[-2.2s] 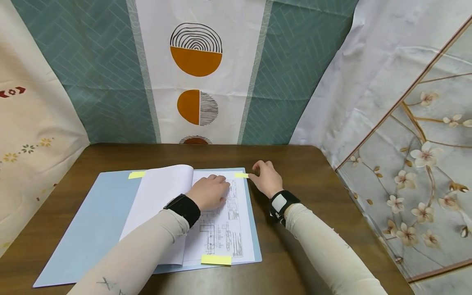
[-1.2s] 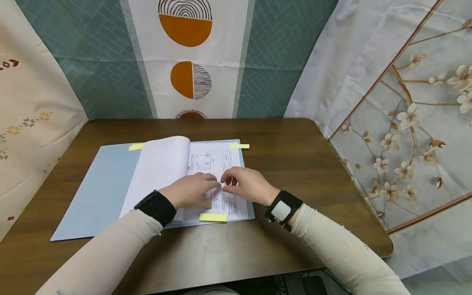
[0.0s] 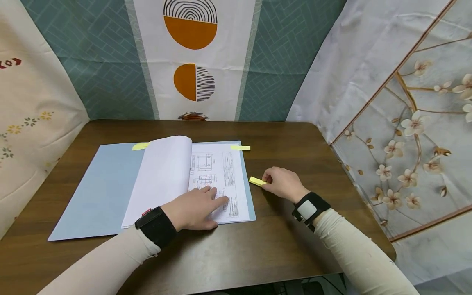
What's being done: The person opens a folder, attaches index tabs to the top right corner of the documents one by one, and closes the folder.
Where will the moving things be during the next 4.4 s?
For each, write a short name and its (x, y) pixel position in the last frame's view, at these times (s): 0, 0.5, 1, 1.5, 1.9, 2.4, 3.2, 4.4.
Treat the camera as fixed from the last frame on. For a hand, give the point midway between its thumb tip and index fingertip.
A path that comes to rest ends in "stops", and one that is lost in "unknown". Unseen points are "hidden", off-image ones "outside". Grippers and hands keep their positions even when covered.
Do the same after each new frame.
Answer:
light blue folder: (157, 186) (157, 185) (157, 185) (155, 185) (150, 188) (148, 189) (151, 191) (151, 191)
white technical drawing sheet: (217, 180) (216, 175) (216, 175) (214, 177) (210, 176) (209, 173) (207, 171) (201, 163)
left hand: (219, 214) (210, 215) (211, 214) (213, 211) (213, 207) (217, 207) (218, 205) (191, 201)
right hand: (262, 186) (261, 179) (243, 196) (238, 209) (235, 204) (228, 188) (226, 187) (227, 195)

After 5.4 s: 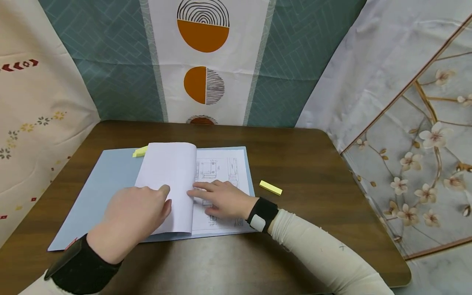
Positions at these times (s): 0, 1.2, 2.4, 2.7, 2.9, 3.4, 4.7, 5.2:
yellow index tab pad: (271, 188) (271, 188) (268, 184) (268, 184) (267, 181) (256, 178) (238, 174) (238, 176)
white technical drawing sheet: (167, 178) (157, 166) (166, 169) stops
left hand: (164, 204) (202, 180) (198, 194) (207, 192) (219, 191) (225, 192) (231, 184) (231, 185)
right hand: (193, 203) (220, 210) (265, 187) (266, 185) (265, 185) (250, 180) (238, 182) (237, 183)

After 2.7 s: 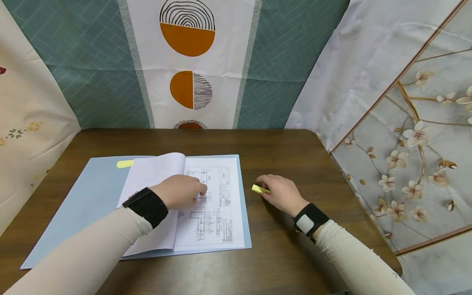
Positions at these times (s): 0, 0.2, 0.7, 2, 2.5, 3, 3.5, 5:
yellow index tab pad: (261, 190) (260, 188) (247, 186) (229, 185) (229, 186) (228, 187) (225, 187) (221, 188)
left hand: (198, 200) (210, 198) (217, 199) (222, 190) (223, 191) (221, 191) (221, 191) (217, 192)
right hand: (258, 189) (257, 189) (242, 185) (230, 188) (229, 190) stops

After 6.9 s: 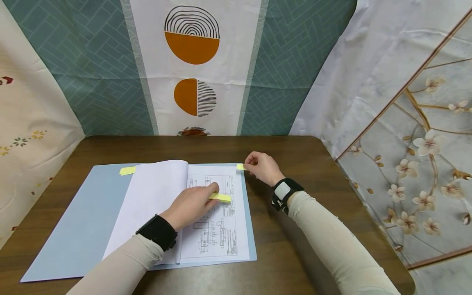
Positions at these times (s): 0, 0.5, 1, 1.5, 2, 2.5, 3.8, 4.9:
right hand: (243, 166) (240, 166) (239, 167) (237, 168) (237, 168) (237, 169) (235, 170) (219, 192)

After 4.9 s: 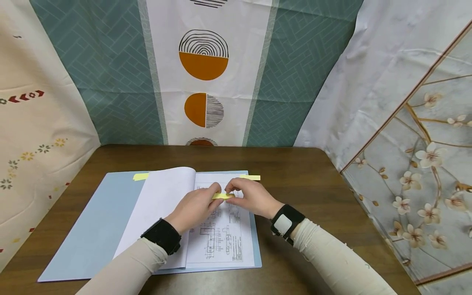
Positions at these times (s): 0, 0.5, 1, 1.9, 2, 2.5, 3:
yellow index tab pad: (223, 196) (223, 196) (230, 196) (271, 194) (277, 193) (283, 196) (282, 196)
left hand: (218, 200) (218, 201) (219, 200) (214, 196) (214, 196) (212, 196) (197, 192)
right hand: (225, 199) (226, 202) (235, 202) (274, 200) (280, 200) (287, 204) (285, 204)

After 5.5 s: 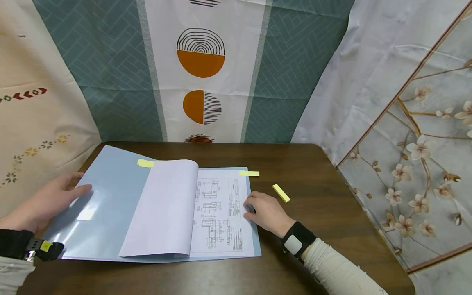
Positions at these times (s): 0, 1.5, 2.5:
light blue folder: (159, 208) (213, 206) (214, 213)
left hand: (80, 181) (222, 177) (221, 218)

